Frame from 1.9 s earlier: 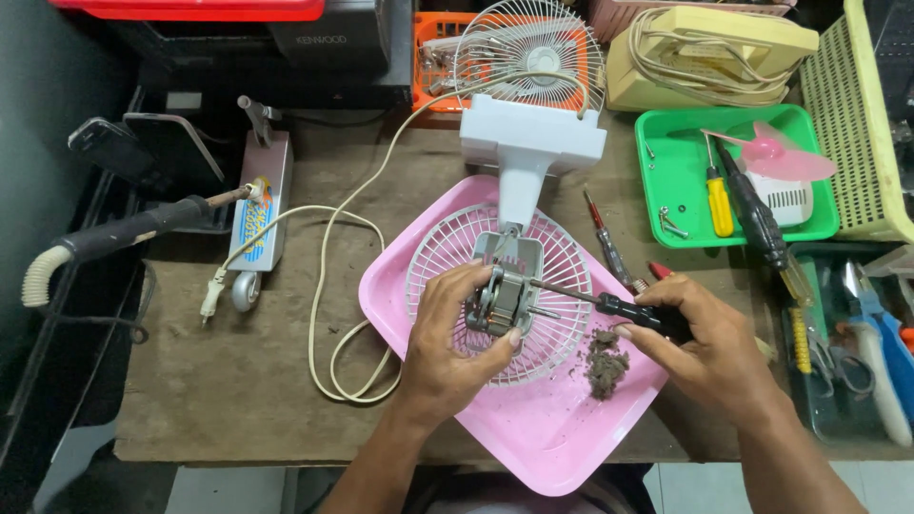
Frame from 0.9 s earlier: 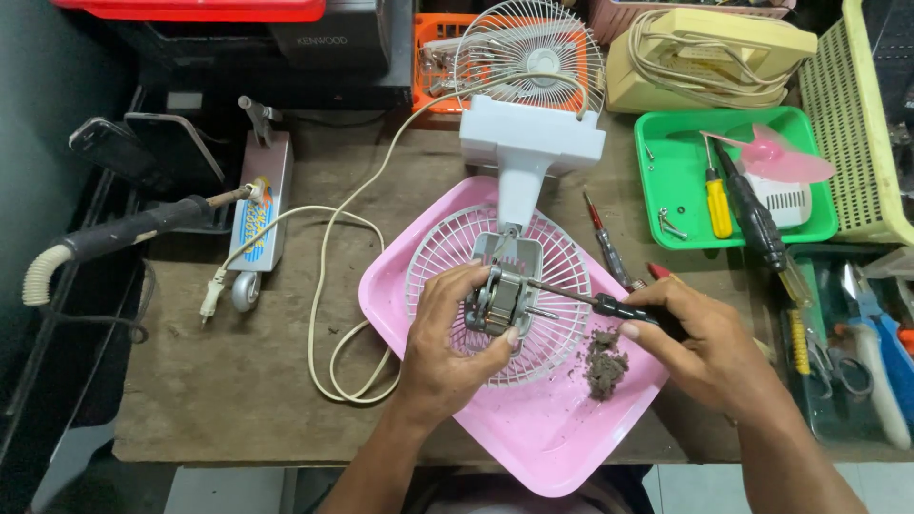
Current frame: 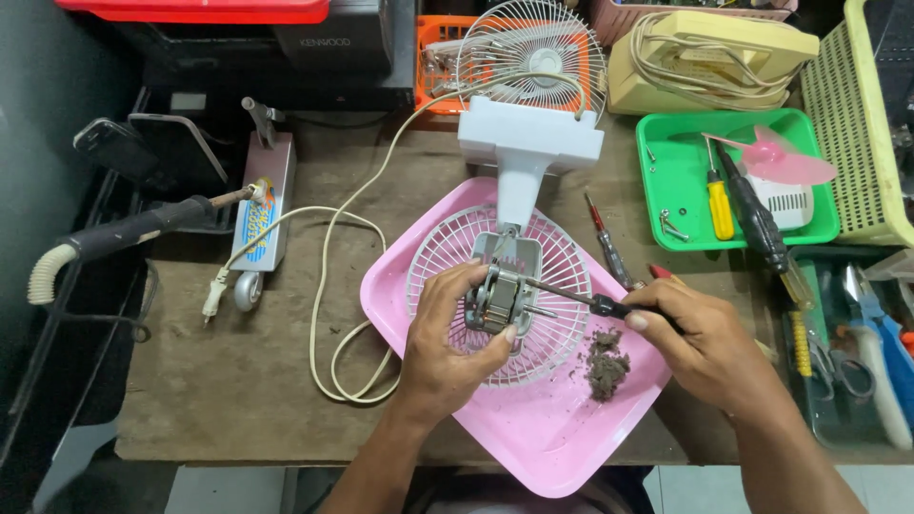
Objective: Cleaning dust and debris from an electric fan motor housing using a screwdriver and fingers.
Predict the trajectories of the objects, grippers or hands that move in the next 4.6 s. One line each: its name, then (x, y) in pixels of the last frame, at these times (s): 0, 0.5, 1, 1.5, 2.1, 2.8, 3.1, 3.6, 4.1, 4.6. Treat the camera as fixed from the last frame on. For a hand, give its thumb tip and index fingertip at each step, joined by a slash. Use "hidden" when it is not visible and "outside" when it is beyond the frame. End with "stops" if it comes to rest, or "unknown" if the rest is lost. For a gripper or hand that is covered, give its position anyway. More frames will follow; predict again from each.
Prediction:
black-handled screwdriver: (604, 306) (604, 304) (602, 312) (604, 303) (717, 284) stops
long silver screw: (651, 158) (651, 158) (651, 158) (651, 158) (651, 158) (651, 158) (654, 151) (659, 139) (592, 345) (531, 339)
right hand: (636, 316)/(624, 311) (641, 311)/(620, 304) (611, 345)/(629, 318) (622, 316)/(614, 311) (727, 302)/(735, 297) (690, 204)/(689, 202) (659, 158)/(668, 160) (677, 150)/(675, 153) (601, 356)/(600, 346) (546, 348)/(540, 333)

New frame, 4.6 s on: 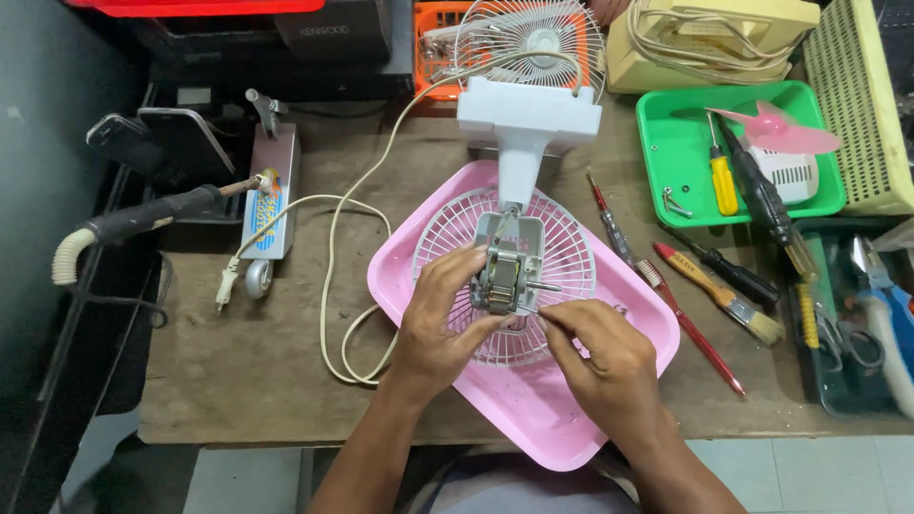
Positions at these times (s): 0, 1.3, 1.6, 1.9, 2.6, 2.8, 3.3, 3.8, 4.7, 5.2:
tiny metal nut: (654, 146) hidden hidden hidden hidden hidden hidden hidden (473, 373) (446, 317)
left hand: (509, 320)/(482, 256) (504, 313)/(475, 299) (509, 314)/(480, 299) (508, 313)/(477, 299) (506, 314)/(478, 301) (507, 314)/(480, 302) (517, 318)/(484, 300) (520, 324)/(476, 295) (489, 382)/(480, 363) (466, 311)/(471, 296)
right hand: (549, 323)/(543, 308) (537, 317)/(532, 303) (537, 316)/(531, 304) (530, 324)/(529, 300) (529, 335)/(524, 307) (533, 369)/(523, 309) (674, 144)/(668, 139) (688, 130)/(704, 139) (527, 363)/(517, 350) (523, 322)/(525, 310)

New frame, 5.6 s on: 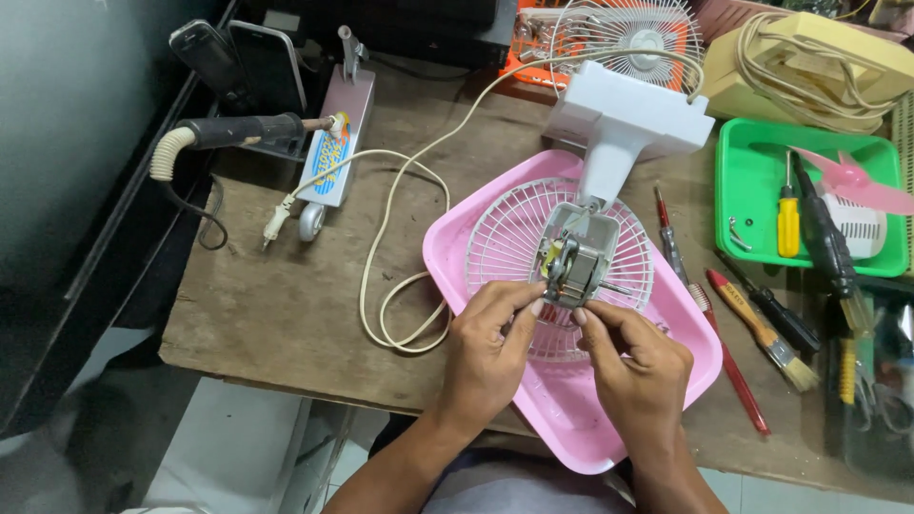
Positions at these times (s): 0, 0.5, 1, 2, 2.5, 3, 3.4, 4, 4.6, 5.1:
black-handled screwdriver: (768, 303) (768, 303) (768, 303) (768, 303) (768, 303) (768, 303) (768, 303) (767, 293) (794, 316) (660, 340)
left hand: (536, 305)/(545, 283) (546, 325)/(544, 288) (555, 340)/(543, 286) (543, 328)/(549, 290) (548, 317)/(547, 295) (585, 318)/(539, 301) (574, 316)/(542, 303) (578, 316)/(545, 305) (573, 314)/(541, 304) (569, 315)/(541, 302)
right hand: (584, 317)/(584, 306) (585, 317)/(589, 307) (584, 315)/(588, 307) (588, 315)/(592, 300) (586, 315)/(592, 300) (594, 335)/(587, 298) (784, 324)/(782, 311) (781, 311)/(786, 295) (803, 337)/(819, 315) (684, 358)/(677, 325)

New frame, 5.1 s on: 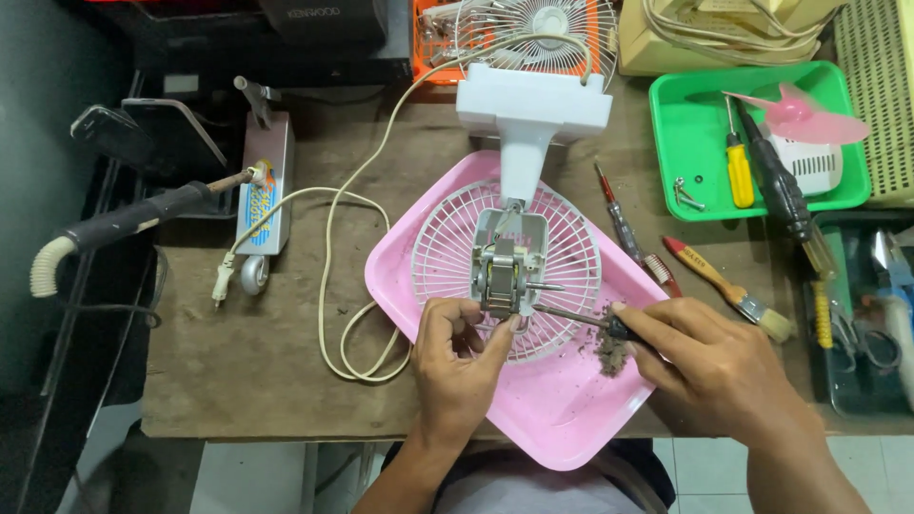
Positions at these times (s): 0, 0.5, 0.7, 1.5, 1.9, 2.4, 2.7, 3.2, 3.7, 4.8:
right hand: (636, 343)/(622, 312) (623, 351)/(610, 312) (621, 349)/(609, 311) (621, 359)/(608, 303) (622, 334)/(614, 310) (616, 345)/(613, 317) (622, 328)/(611, 312) (613, 353)/(622, 314) (612, 329)/(614, 308) (613, 337)/(604, 306)

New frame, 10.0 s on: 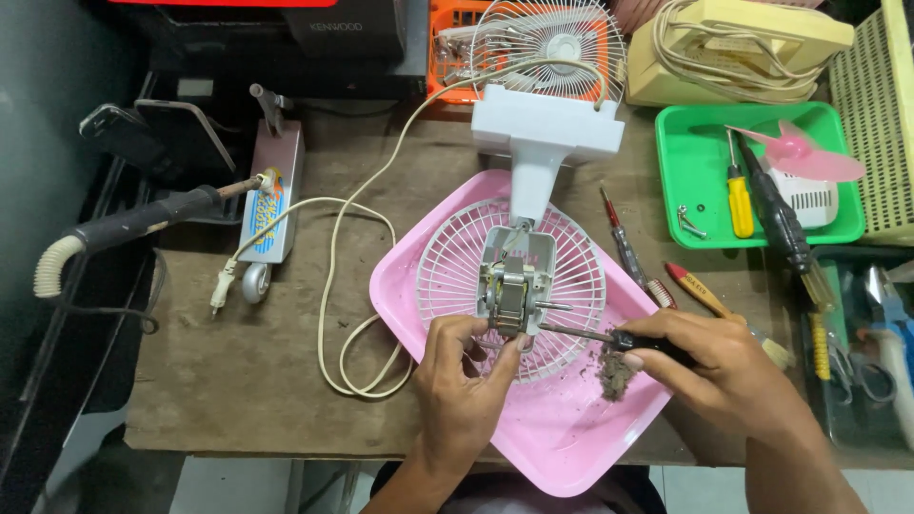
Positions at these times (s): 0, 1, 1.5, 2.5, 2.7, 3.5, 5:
black-handled screwdriver: (620, 340) (624, 299) (624, 295) (618, 298) stops
left hand: (520, 339)/(486, 329) (530, 322)/(495, 272) (534, 324)/(496, 272) (529, 323)/(495, 273) (529, 323)/(497, 274) (528, 321)/(494, 274) (473, 293)/(481, 264)
right hand: (633, 361)/(622, 335) (630, 323)/(630, 289) (627, 319)/(630, 283) (628, 316)/(621, 291) (624, 314)/(628, 289) (629, 304)/(616, 291) (624, 326)/(619, 294)

